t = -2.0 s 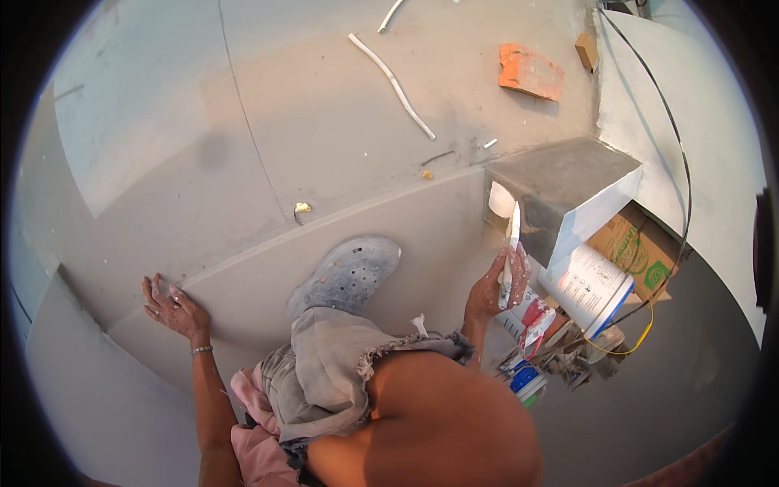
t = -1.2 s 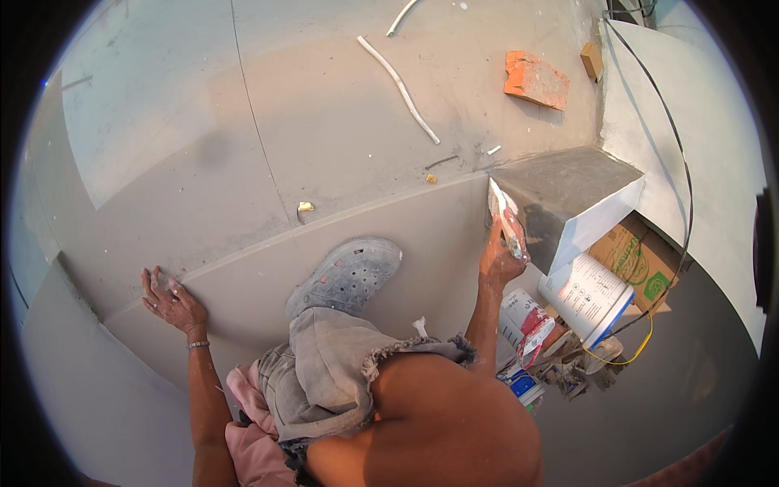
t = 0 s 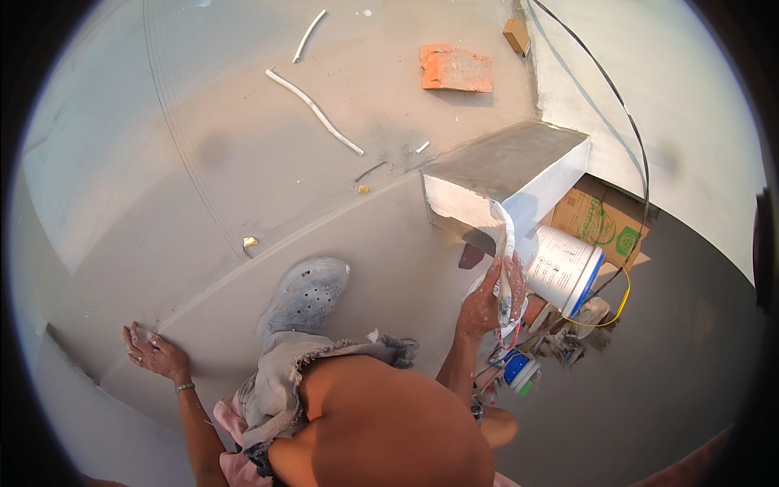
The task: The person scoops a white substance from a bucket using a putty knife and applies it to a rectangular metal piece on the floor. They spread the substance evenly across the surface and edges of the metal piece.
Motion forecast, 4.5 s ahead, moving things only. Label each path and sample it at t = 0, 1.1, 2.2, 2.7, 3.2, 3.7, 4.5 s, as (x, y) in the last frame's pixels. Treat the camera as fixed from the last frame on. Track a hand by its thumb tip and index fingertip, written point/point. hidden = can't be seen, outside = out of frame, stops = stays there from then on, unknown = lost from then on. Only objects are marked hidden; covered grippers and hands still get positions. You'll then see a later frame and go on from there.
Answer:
plaster-covered putty knife: (505, 262) (452, 219) (442, 223) (451, 223) (437, 232) (496, 259) (439, 242)
right hand: (499, 264)/(507, 259) (445, 222)/(453, 213) (435, 227)/(440, 221) (447, 229)/(451, 222) (433, 241)/(435, 231) (484, 268)/(487, 259) (436, 249)/(438, 243)

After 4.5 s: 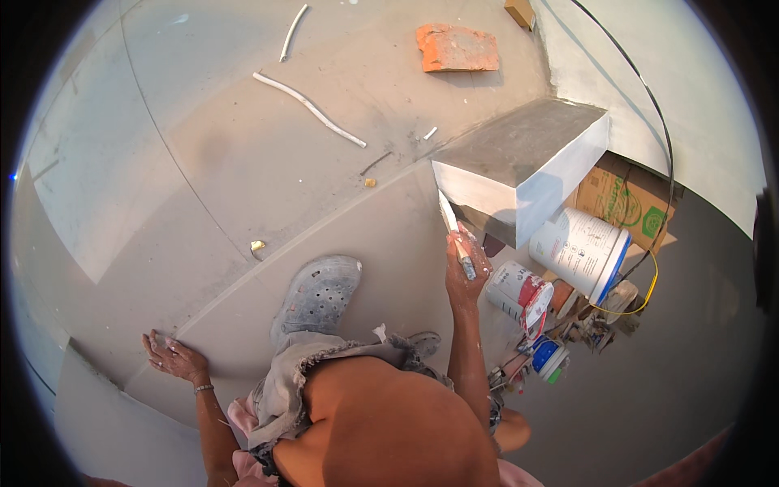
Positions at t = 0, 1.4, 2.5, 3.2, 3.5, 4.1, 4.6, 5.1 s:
plaster-covered putty knife: (455, 233) (457, 244) (486, 286) (451, 226) (465, 235) (468, 264) (452, 224) (453, 224)
right hand: (453, 241)/(455, 234) (456, 253)/(455, 247) (481, 295)/(483, 290) (449, 230)/(449, 225) (460, 242)/(462, 236) (462, 272)/(463, 268) (450, 230)/(450, 224) (451, 231)/(452, 226)

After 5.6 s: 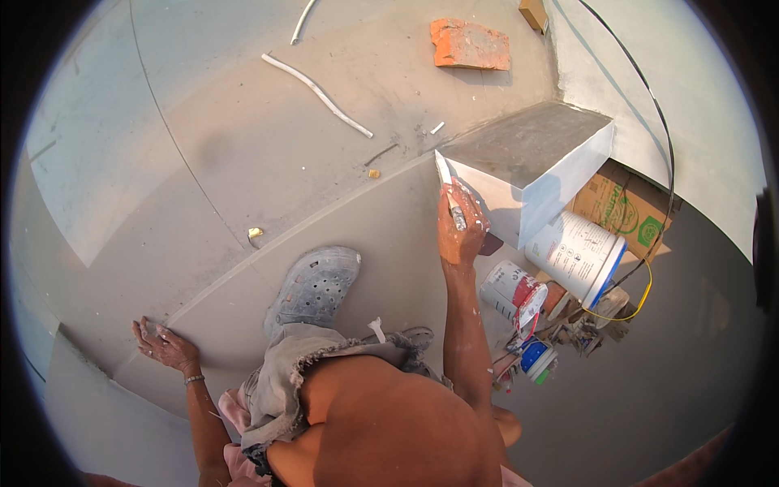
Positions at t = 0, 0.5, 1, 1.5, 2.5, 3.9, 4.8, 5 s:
plaster-covered putty knife: (449, 189) (455, 232) (492, 288) (513, 298) (510, 270) (532, 293) (453, 192) (509, 235)
right hand: (446, 194)/(449, 188) (451, 240)/(454, 233) (480, 295)/(486, 289) (504, 305)/(509, 300) (502, 277)/(508, 270) (522, 300)/(532, 293) (451, 196)/(455, 189) (501, 242)/(510, 234)

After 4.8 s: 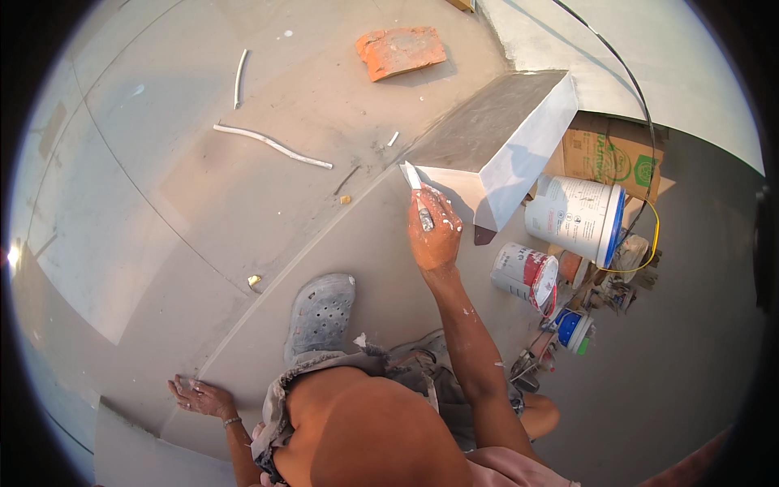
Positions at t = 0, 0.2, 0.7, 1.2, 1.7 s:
plaster-covered putty knife: (419, 195) (475, 220) (420, 213) (417, 200) (514, 258)
right hand: (418, 199)/(419, 192) (470, 229)/(475, 219) (415, 218)/(417, 211) (414, 206)/(416, 198) (506, 263)/(517, 254)

